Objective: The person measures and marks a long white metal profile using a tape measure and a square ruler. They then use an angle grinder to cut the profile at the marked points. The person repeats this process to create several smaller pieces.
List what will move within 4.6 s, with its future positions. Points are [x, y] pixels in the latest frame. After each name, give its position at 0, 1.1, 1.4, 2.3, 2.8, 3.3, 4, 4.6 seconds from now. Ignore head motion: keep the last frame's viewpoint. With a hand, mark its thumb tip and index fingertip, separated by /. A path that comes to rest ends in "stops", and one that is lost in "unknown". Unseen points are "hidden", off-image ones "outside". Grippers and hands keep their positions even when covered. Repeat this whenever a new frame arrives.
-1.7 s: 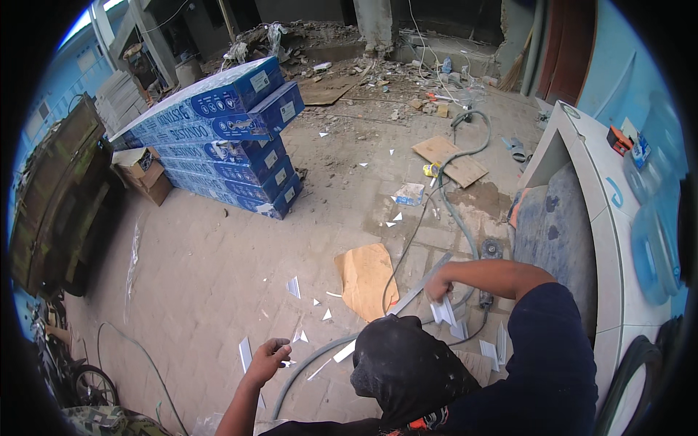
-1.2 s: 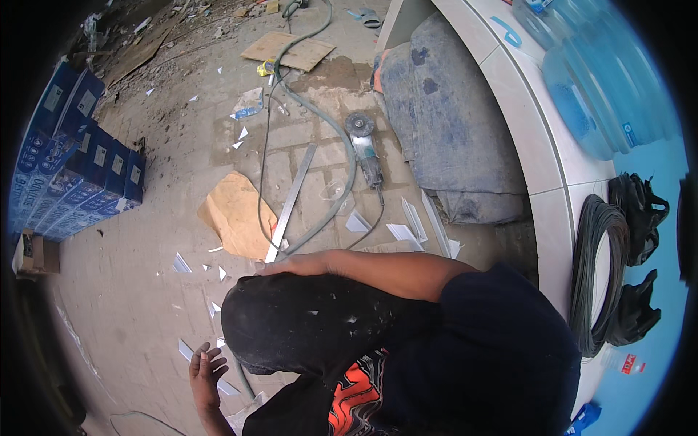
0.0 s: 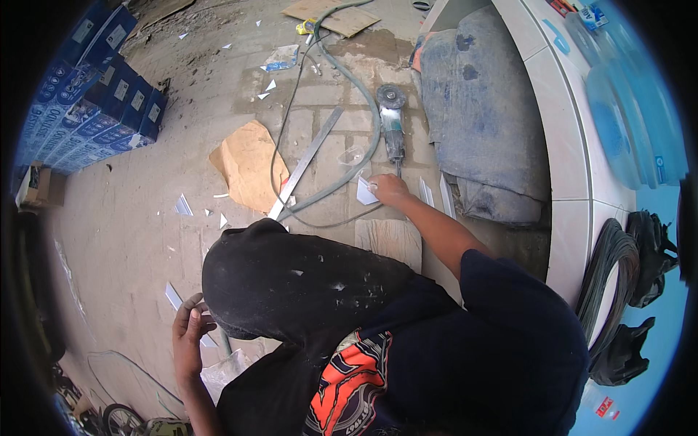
short wide white profile piece: [414, 217] [414, 217] [414, 217] [413, 213] [267, 203] [207, 276] [204, 265] [210, 264]
small triangular white offcut: [365, 192] [355, 195] [244, 27] hidden hidden hidden hidden hidden
left hand: [195, 309]/[201, 297] [185, 331]/[192, 319] [179, 302]/[185, 290] [174, 303]/[183, 290] [216, 268]/[211, 252] [192, 278]/[197, 271] [203, 275]/[203, 269] [198, 275]/[205, 266]
right hand: [369, 189]/[370, 184] [364, 191]/[364, 187] [299, 18]/[305, 16] [415, 213]/[418, 207] [276, 191]/[265, 182] [228, 263]/[223, 259] [222, 242]/[220, 239] [231, 239]/[234, 242]

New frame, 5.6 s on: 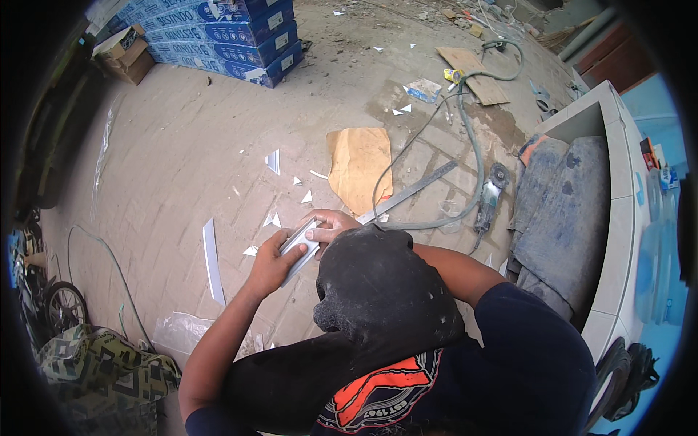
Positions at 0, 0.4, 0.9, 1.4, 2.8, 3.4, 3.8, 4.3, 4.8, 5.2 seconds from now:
short wide white profile piece: [299, 246] [289, 251] [241, 231] [228, 223] [249, 230] [294, 213] [321, 203] [215, 233] [226, 247] [232, 229]
long steel ruler: [401, 196] [401, 196] [374, 208] [365, 207] [410, 209] [410, 209] [410, 209] [359, 237] [342, 109] [392, 36]
short narrow white mitred profile piece: [490, 268] [490, 268] [490, 268] [490, 268] [490, 268] [481, 239] [407, 250] [295, 263] stops
left hand: [306, 245]/[302, 239] [291, 255]/[285, 249] [256, 244]/[235, 228] [228, 226]/[227, 223] [248, 231]/[251, 226] [296, 259]/[293, 250] [322, 200]/[316, 193] [216, 225]/[217, 224] [226, 244]/[227, 238] [230, 227]/[234, 220]
right hand: [307, 229]/[303, 229] [312, 226]/[313, 228] [343, 236]/[334, 222] [345, 234]/[333, 205] [496, 287]/[498, 284] [468, 247]/[483, 249] [342, 202]/[339, 204] [377, 227]/[376, 219] [357, 148]/[351, 135] [362, 47]/[364, 16]

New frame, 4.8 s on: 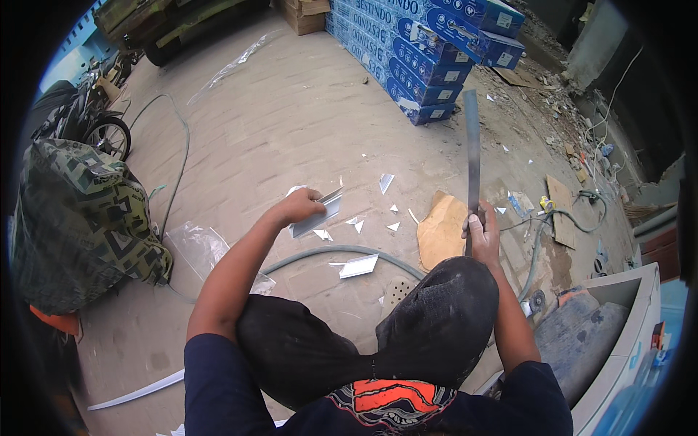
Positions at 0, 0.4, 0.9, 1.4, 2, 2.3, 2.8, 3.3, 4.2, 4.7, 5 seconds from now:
short wide white profile piece: [317, 214] [336, 204] [375, 213] [374, 176] [308, 108] [313, 129] [288, 170] [250, 211] [254, 260] [248, 274] [255, 270]
long steel ruler: [473, 180] [545, 159] [546, 174] [475, 155] [400, 160] [410, 173] [404, 196] [348, 220] [348, 249] [349, 256] [345, 261]
left hand: [321, 212]/[321, 208] [339, 201]/[341, 200] [379, 237]/[369, 203] [380, 175]/[374, 161] [263, 91]/[303, 75] [272, 109]/[307, 101] [254, 148]/[284, 142] [187, 223]/[237, 191] [206, 277]/[227, 242] [215, 293]/[226, 258] [238, 284]/[232, 260]
right hand: [472, 214]/[472, 202] [541, 161]/[547, 142] [532, 178]/[540, 161] [483, 183]/[487, 166] [414, 183]/[412, 150] [417, 190]/[412, 157] [403, 210]/[388, 177] [372, 230]/[354, 209] [364, 258]/[336, 240] [361, 265]/[334, 249] [365, 266]/[340, 247]

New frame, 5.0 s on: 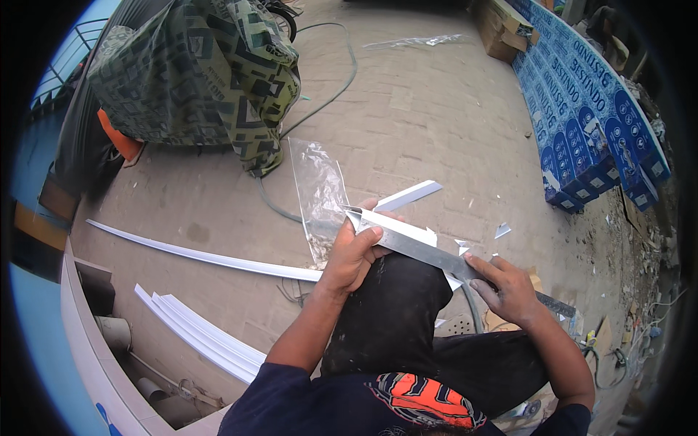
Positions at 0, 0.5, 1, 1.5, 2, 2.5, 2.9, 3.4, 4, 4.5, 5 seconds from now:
short green pencil: hidden hidden hidden hidden hidden hidden [474, 232] [447, 234] [448, 233] [447, 233] [453, 230]
left hand: [377, 228]/[372, 204] [393, 233]/[380, 204] [390, 231]/[381, 205] [386, 233]/[375, 205] [368, 228]/[363, 207] [370, 223]/[369, 205] [378, 221]/[377, 202] stops
right hand: [477, 285]/[471, 258] [452, 256]/[446, 251] [449, 257]/[446, 250] [444, 257]/[443, 253] [505, 244]/[501, 224] outside [465, 244]/[466, 235] [444, 244]/[443, 233] stops

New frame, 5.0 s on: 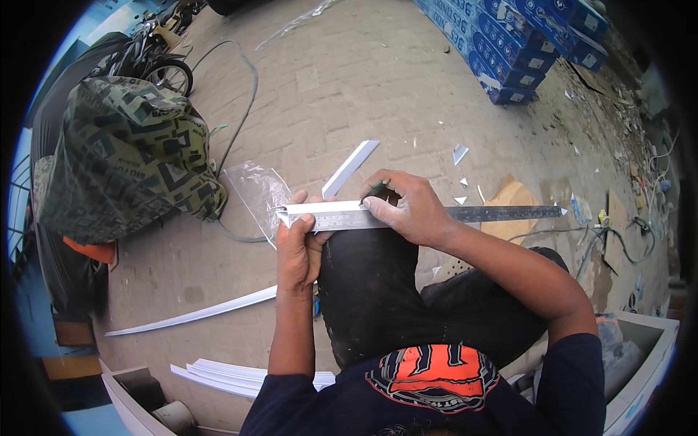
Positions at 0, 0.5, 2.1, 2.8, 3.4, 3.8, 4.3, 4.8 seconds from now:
short wide white profile piece: [322, 207] [321, 205] [320, 212] [286, 202] [324, 197] [389, 179] [426, 167] [412, 153]
long steel ruler: [440, 215] [437, 216] [434, 221] [454, 180] [472, 216] stops
short green pencil: [375, 191] [359, 190] [358, 199] hidden hidden hidden hidden hidden
left hand: [307, 216]/[304, 196] [311, 213]/[306, 194] [312, 219]/[308, 199] [238, 213]/[256, 203] [274, 188]/[284, 188] [286, 204]/[289, 203] [301, 283]/[287, 278] [303, 289]/[300, 285]
right hand: [370, 204]/[369, 197] [358, 203]/[353, 192] [357, 211]/[355, 198] [451, 183]/[457, 182] [430, 173]/[423, 175] [399, 167]/[397, 165] [435, 156]/[433, 156] [426, 151]/[420, 143]

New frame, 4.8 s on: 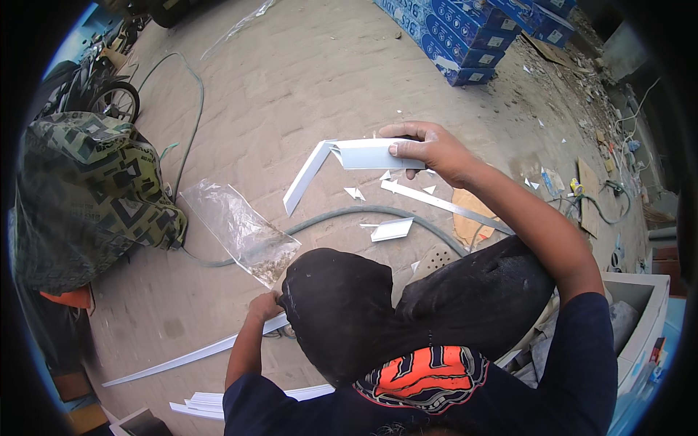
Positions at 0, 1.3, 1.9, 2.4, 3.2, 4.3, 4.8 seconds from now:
short wide white profile piece: [377, 154] [404, 126] [373, 164] [390, 160] [390, 162] [355, 140] [351, 139]
metal try square: hidden [273, 267] [318, 178] [414, 147] [377, 140] [357, 142] [351, 154]
left hand: [282, 306]/[278, 301] [286, 290]/[286, 292] [328, 206]/[299, 160] [378, 228]/[370, 159] [395, 211]/[361, 122] [356, 148]/[350, 134] [358, 151]/[336, 119]
right hand: [393, 150]/[384, 141] [429, 110]/[412, 115] [389, 149]/[379, 147] [396, 141]/[381, 144] [390, 148]/[375, 152] [381, 155]/[375, 158] [382, 150]/[379, 160]

